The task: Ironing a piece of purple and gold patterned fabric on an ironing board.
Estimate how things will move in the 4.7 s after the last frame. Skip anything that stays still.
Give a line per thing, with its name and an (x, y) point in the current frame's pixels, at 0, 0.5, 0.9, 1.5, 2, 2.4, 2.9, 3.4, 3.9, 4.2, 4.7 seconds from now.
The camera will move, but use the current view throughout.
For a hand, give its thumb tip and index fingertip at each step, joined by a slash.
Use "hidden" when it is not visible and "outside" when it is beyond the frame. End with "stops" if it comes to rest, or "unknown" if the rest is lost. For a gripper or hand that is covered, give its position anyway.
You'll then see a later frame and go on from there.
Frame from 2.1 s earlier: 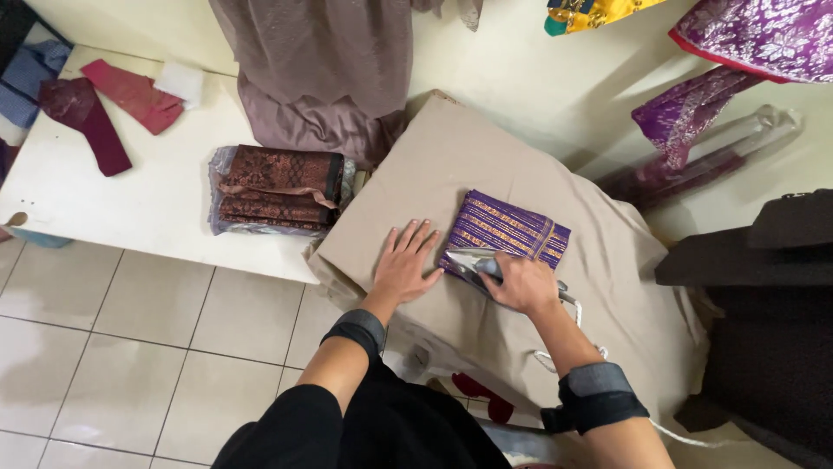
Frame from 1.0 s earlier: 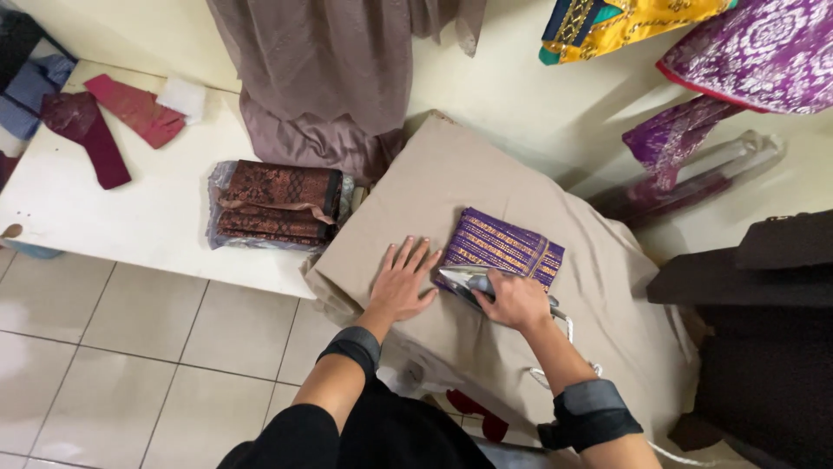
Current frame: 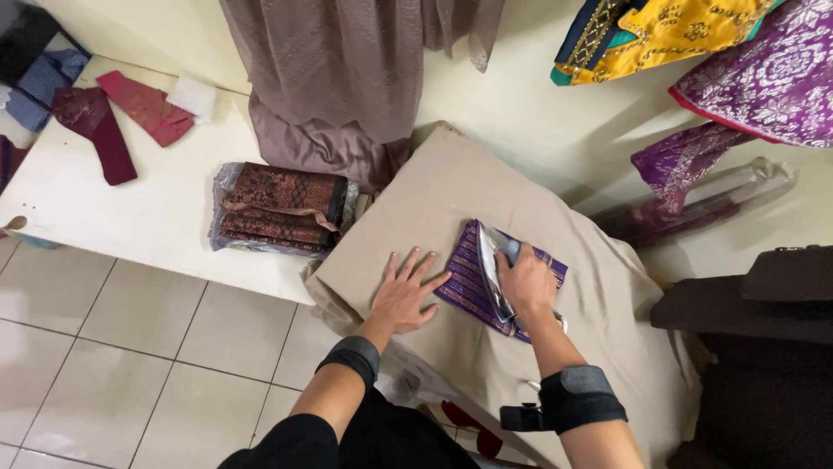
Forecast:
blue and silver iron: (504, 270) (517, 277) (517, 304) (510, 309) (512, 292) (502, 275) (508, 269) (536, 285) (543, 289) stops
left hand: (436, 307)/(450, 274) (435, 308)/(448, 277) (436, 307)/(449, 273) (435, 305)/(450, 272) (436, 306)/(451, 273) (434, 307)/(449, 273) (434, 309)/(448, 274) (483, 286)/(503, 251) (494, 283)/(502, 250) stops
right hand: (498, 256)/(519, 262) (513, 255)/(533, 267) (506, 304)/(527, 297) (499, 318)/(516, 307) (503, 285)/(524, 287) (494, 261)/(517, 264) (501, 251)/(519, 259) (533, 270)/(550, 280) (547, 270)/(557, 283) (552, 274)/(563, 288) (539, 276)/(552, 289)

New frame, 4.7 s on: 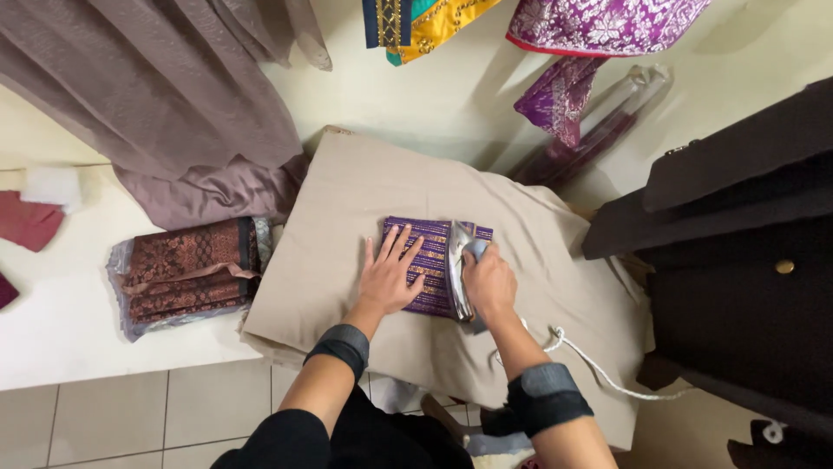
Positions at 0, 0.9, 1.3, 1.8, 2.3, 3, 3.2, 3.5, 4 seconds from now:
blue and silver iron: (469, 271) (551, 244) (563, 273) (570, 268) stops
left hand: (422, 276)/(421, 240) (419, 275)/(420, 241) (409, 250)/(408, 222) (400, 243)/(398, 215) (396, 236)/(384, 232) (400, 230)/(393, 208) (410, 227)/(408, 204) (411, 235)/(409, 217) (405, 235)/(405, 216)
right hand: (466, 253)/(484, 261) (575, 239)/(564, 252) (582, 288)/(576, 280) (527, 307)/(545, 299) (482, 250)/(491, 245) (485, 247)/(497, 236) (462, 249)/(477, 215) (457, 254)/(468, 225) (452, 255)/(463, 227)

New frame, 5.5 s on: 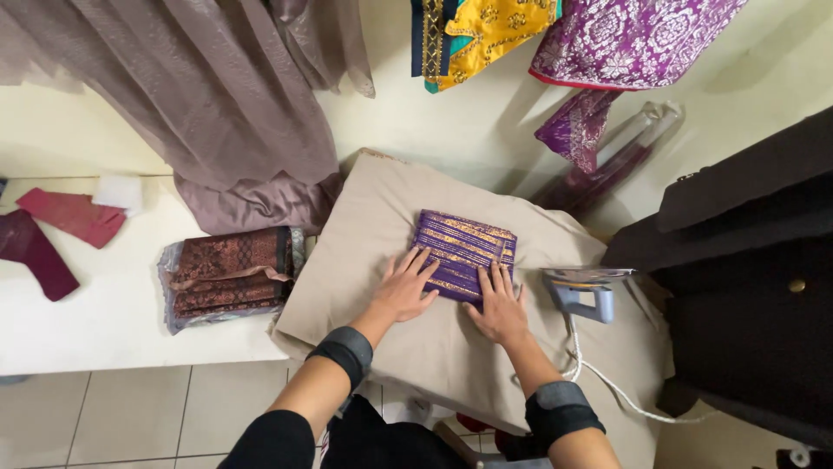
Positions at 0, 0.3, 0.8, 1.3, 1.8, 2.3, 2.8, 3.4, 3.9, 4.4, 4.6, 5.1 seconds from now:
blue and silver iron: (583, 289) (583, 289) (572, 288) (553, 264) (490, 273) (487, 269) (474, 272) (441, 271) (441, 275) (446, 260) (442, 253) (458, 248)
left hand: (435, 293)/(435, 264) (443, 287)/(447, 254) (458, 276)/(459, 248) (446, 269)/(444, 241) (440, 266)/(438, 235) (438, 269)/(437, 233) (423, 274)/(427, 238) (400, 283)/(404, 243) (397, 283)/(398, 238) (398, 280)/(402, 233) (399, 278)/(406, 247) (407, 270)/(407, 250)
right hand: (466, 305)/(482, 268) (498, 296)/(511, 283) (562, 301)/(593, 310) (546, 265)/(561, 269) (494, 251)/(508, 261) (491, 248)/(508, 257) (477, 260)/(496, 262) (431, 276)/(455, 262) (430, 278)/(452, 265) (437, 252)/(457, 242) (434, 244)/(454, 237) (446, 231)/(471, 231)

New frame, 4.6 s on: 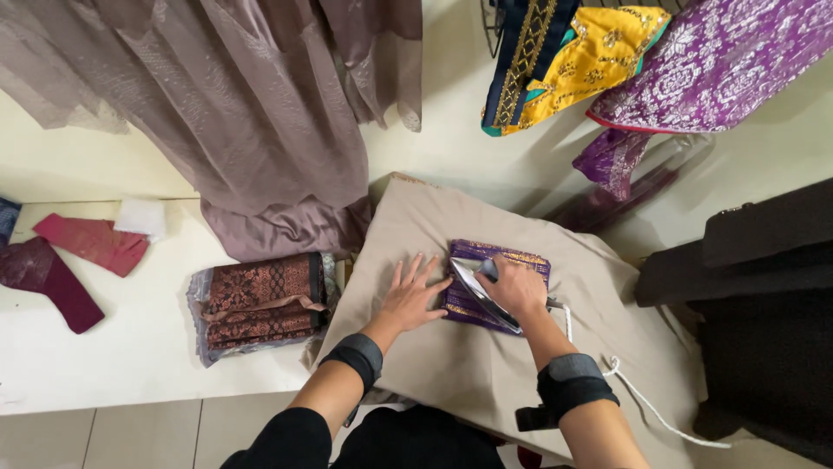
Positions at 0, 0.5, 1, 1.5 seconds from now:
blue and silver iron: (491, 289) (503, 282) (522, 309) (529, 322)
left hand: (445, 313)/(449, 280) (455, 307)/(451, 284) (474, 315)/(476, 280) (481, 312)/(483, 275)
right hand: (479, 278)/(497, 269) (488, 263)/(510, 262) (523, 283)/(543, 294) (536, 302)/(552, 313)

